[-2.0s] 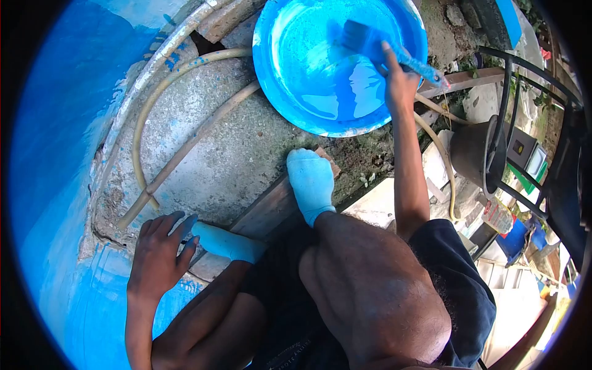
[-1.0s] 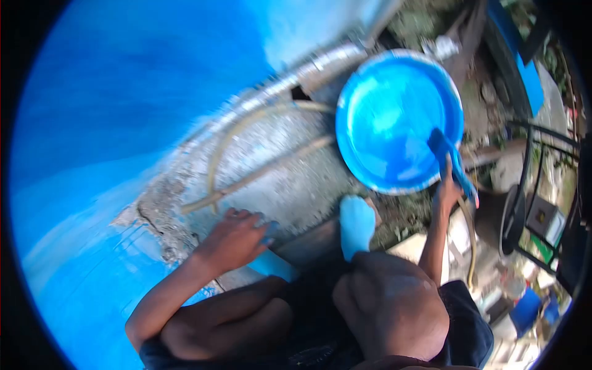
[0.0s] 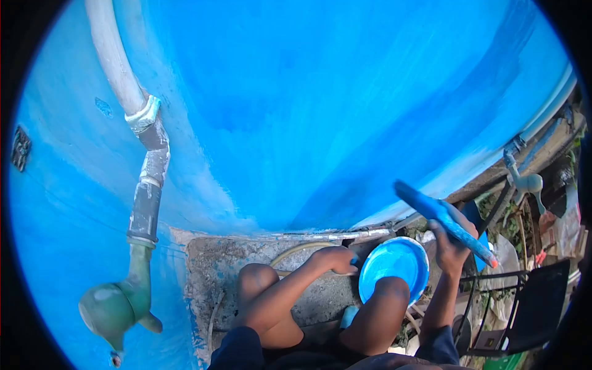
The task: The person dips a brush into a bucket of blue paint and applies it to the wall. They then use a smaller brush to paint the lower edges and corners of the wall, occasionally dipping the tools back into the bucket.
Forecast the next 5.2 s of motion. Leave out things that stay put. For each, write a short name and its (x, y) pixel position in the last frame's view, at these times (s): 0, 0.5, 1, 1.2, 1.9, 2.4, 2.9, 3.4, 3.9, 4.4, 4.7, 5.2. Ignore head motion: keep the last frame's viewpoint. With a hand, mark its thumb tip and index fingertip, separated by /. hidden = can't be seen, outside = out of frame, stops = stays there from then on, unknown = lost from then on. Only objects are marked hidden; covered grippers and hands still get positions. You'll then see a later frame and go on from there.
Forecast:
blue paintbrush: (442, 218) (488, 95) (344, 265) (353, 216) (355, 241) hidden (504, 121) (422, 213) hidden (532, 153) (561, 126) hidden
left hand: (356, 273)/(350, 264) (348, 279)/(348, 266) (321, 290)/(321, 285) (324, 296)/(324, 289) (329, 293)/(328, 283) (327, 290)/(329, 283) (321, 290)/(322, 281) (322, 280)/(322, 271) (324, 275)/(321, 265) (326, 277)/(321, 266) stops
right hand: (428, 223)/(438, 203) (462, 101)/(460, 65) (342, 266)/(330, 247) (349, 221)/(336, 207) (371, 229)/(346, 218) unknown

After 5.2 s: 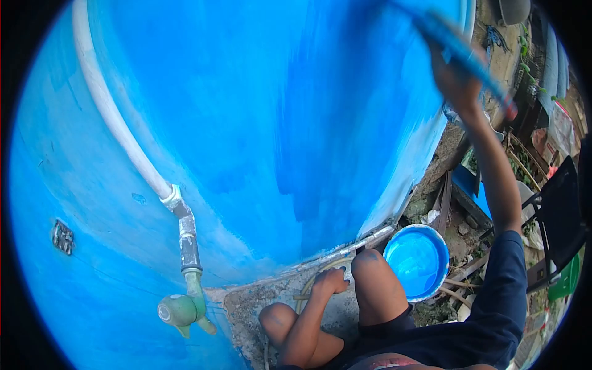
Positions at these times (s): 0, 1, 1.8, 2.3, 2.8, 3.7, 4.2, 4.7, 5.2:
blue paintbrush: (449, 44) (323, 165) (317, 185) (345, 204) (328, 264) (309, 284) (333, 269) (336, 275) (343, 260)
left hand: (347, 282)/(340, 272) (348, 282)/(345, 276) (345, 283)/(347, 277) (351, 290)/(350, 285) (359, 295)/(357, 289) (382, 316)/(382, 308) (379, 335)/(379, 330) (353, 307)/(354, 296) (357, 303)/(359, 291)
right hand: (413, 47)/(411, 30) (324, 166)/(306, 154) (318, 187)/(304, 174) (332, 211)/(321, 197) (337, 259)/(317, 254) (319, 285)/(301, 279) (333, 264)/(331, 267) (346, 270)/(339, 272) (345, 257)/(342, 257)

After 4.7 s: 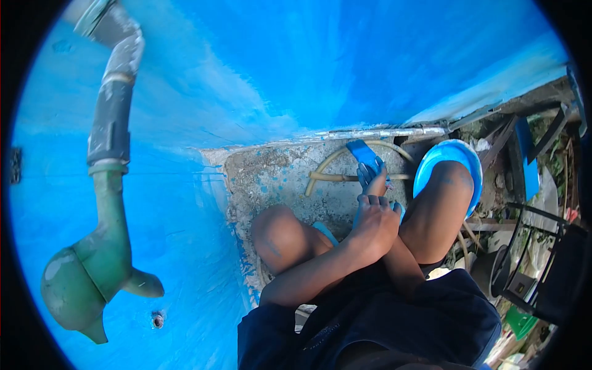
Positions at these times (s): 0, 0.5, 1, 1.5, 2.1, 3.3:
blue paintbrush: (369, 163) (385, 147) (378, 146) (376, 145) (377, 149) (386, 151)
left hand: (385, 225)/(391, 209) (392, 221)/(398, 205) (391, 219)/(395, 204) (392, 217)/(395, 206) (399, 218)/(407, 203) (399, 213)/(405, 201)
right hand: (384, 162)/(373, 160) (389, 145)/(384, 143) (383, 144)/(374, 143) (383, 147)/(376, 144) (385, 150)/(379, 146) (393, 154)/(390, 148)

